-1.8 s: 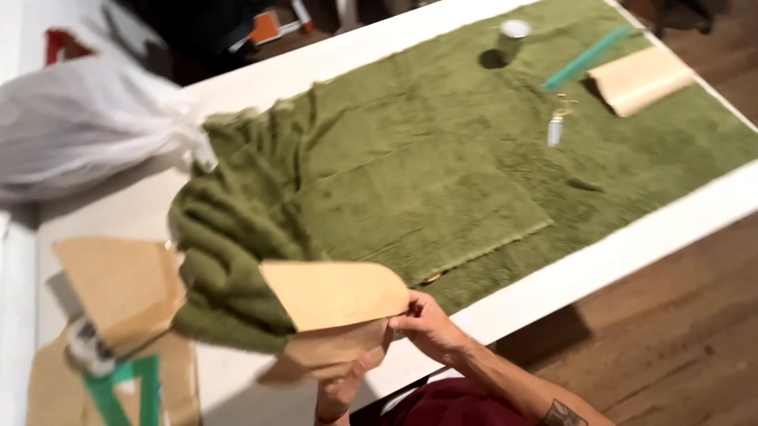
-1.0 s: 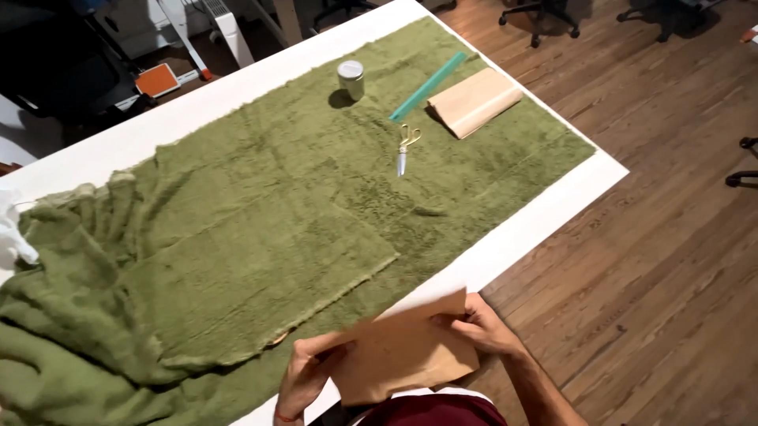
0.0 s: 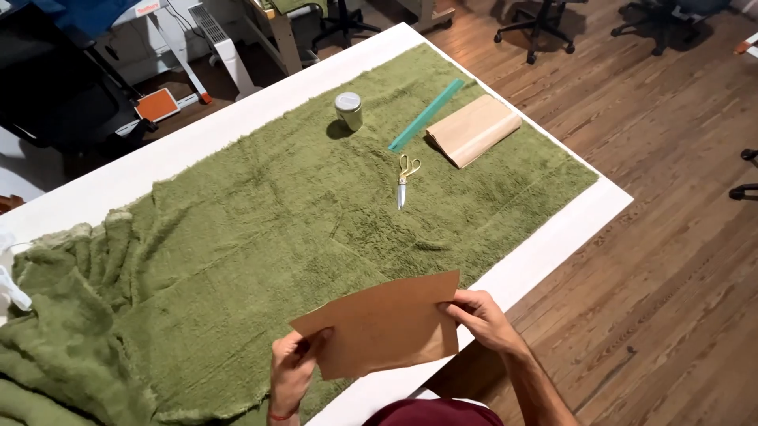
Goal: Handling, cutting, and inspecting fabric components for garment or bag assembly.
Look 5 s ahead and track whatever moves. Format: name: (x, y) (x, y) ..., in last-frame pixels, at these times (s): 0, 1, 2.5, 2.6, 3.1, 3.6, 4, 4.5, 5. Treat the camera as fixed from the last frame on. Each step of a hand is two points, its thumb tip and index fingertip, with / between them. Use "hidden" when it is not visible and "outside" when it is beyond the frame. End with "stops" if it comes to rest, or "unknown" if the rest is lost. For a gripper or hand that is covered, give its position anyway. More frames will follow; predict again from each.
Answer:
brown paper pattern piece: (381, 325) (360, 302) (362, 320) (362, 321) (395, 325) (456, 289) (417, 237) (437, 237) (437, 237)
left hand: (326, 337)/(330, 325) (298, 325)/(297, 324) (313, 344)/(313, 334) (310, 347)/(312, 334) (349, 342)/(345, 353) (416, 310)/(413, 304) (386, 264)/(358, 255) (393, 257)/(366, 250) (544, 177)/(537, 174)
right hand: (447, 308)/(435, 302) (424, 295)/(418, 299) (418, 300)/(407, 294) (419, 301)/(408, 294) (442, 297)/(435, 292) (528, 290)/(525, 272) (606, 224)/(600, 192) (599, 143)/(583, 120) (622, 212)/(598, 214)

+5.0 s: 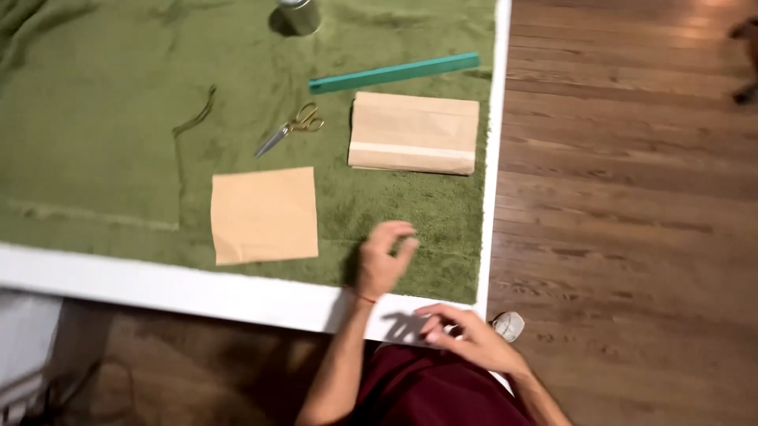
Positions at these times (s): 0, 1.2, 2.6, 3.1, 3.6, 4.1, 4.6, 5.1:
left hand: (410, 240)/(408, 231) outside outside outside outside outside outside outside
right hand: (428, 342)/(414, 321) (660, 23)/(641, 18) outside outside outside outside outside outside

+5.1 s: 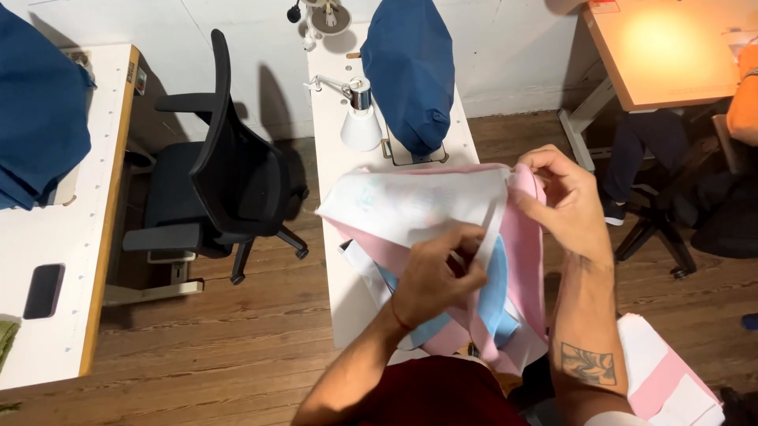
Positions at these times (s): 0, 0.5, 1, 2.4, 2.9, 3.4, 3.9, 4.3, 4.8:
pink and white fabric bag with blue lining: (456, 243) (442, 248) (414, 261) (452, 251) (447, 254) (435, 259) (434, 259) (425, 266) (417, 265)
left hand: (483, 268)/(482, 240) (441, 246)/(449, 224) (404, 252)/(410, 222) (398, 256)/(398, 220) (395, 260)/(395, 225) (399, 264)/(394, 231) (392, 265)/(386, 233) (402, 267)/(393, 232) (385, 261)/(379, 233)
right hand: (512, 194)/(518, 174) (489, 197)/(485, 177) (426, 216)/(425, 210) (414, 248)/(410, 243) (418, 248)/(404, 242) (454, 267)/(477, 228) (520, 241)/(600, 195) (488, 241)/(505, 217) (440, 201)/(420, 184)

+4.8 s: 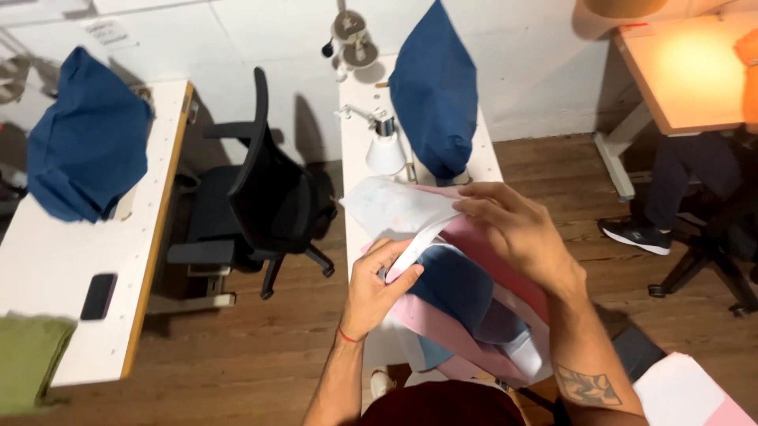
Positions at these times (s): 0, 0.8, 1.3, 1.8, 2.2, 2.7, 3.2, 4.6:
pink and white fabric bag with blue lining: (448, 275) (447, 266) (449, 245) (449, 217) (415, 252) (423, 255) (430, 265) (431, 236)
left hand: (420, 270)/(417, 242) (398, 281)/(386, 267) (371, 263)/(369, 253) (370, 253)/(363, 237) (384, 228)/(382, 217) (385, 246)/(387, 240) (411, 307)/(408, 295) (411, 303)/(410, 306)
right hand: (479, 219)/(461, 200) (465, 210)/(462, 176) (420, 329)/(431, 294) (465, 263)/(460, 256) (478, 243)/(476, 235) (493, 239)/(489, 230) (498, 250)/(499, 243) (425, 295)/(431, 293)

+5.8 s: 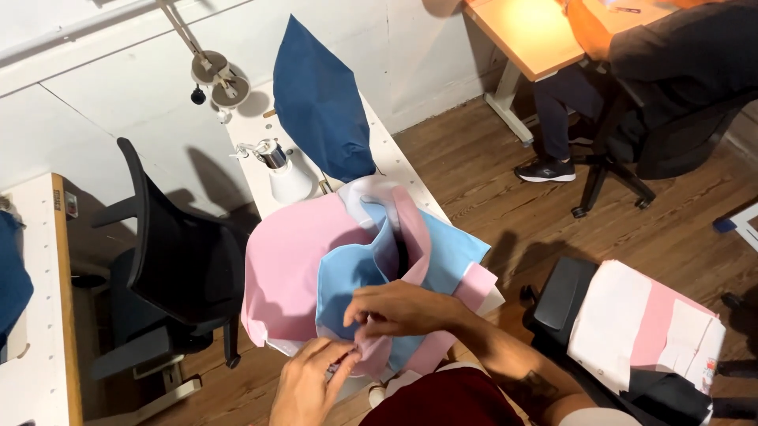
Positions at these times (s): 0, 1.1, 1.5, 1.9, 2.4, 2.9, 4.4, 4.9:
left hand: (353, 355)/(348, 345) (348, 351)/(343, 346) (354, 360)/(352, 353) (351, 347)/(348, 343) (344, 345)/(342, 339) (342, 351)/(340, 342) (327, 360)/(314, 355) (300, 353)/(294, 348)
right hand: (358, 333)/(354, 324) (367, 357)/(366, 349) (362, 354)/(362, 349) (363, 366)/(371, 348) (357, 349)/(361, 341) (361, 373)/(358, 351) (374, 334)/(369, 326) (395, 294)/(390, 286)

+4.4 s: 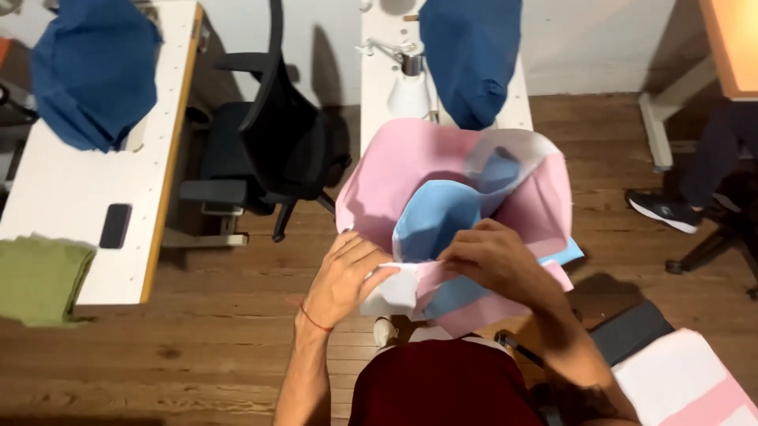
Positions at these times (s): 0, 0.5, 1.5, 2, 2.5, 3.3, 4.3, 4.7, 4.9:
pink and white fabric bag with blue lining: (452, 207) (449, 213) (444, 210) (455, 210) (431, 203) (395, 197) (400, 193) (409, 191) (411, 191)
left hand: (397, 274)/(388, 264) (373, 256)/(369, 249) (334, 221)/(337, 212) (377, 256)/(375, 246) (343, 209)/(348, 200) (374, 258)/(374, 256) (386, 266)/(386, 265) (395, 269)/(396, 271) (396, 273)/(398, 268)
right hand: (446, 272)/(445, 263) (485, 246)/(483, 237) (451, 313)/(439, 306) (493, 244)/(484, 231) (548, 228)/(541, 210) (457, 213)/(461, 215) (410, 251)/(399, 244) (411, 248)/(413, 243) (419, 240)/(418, 236)

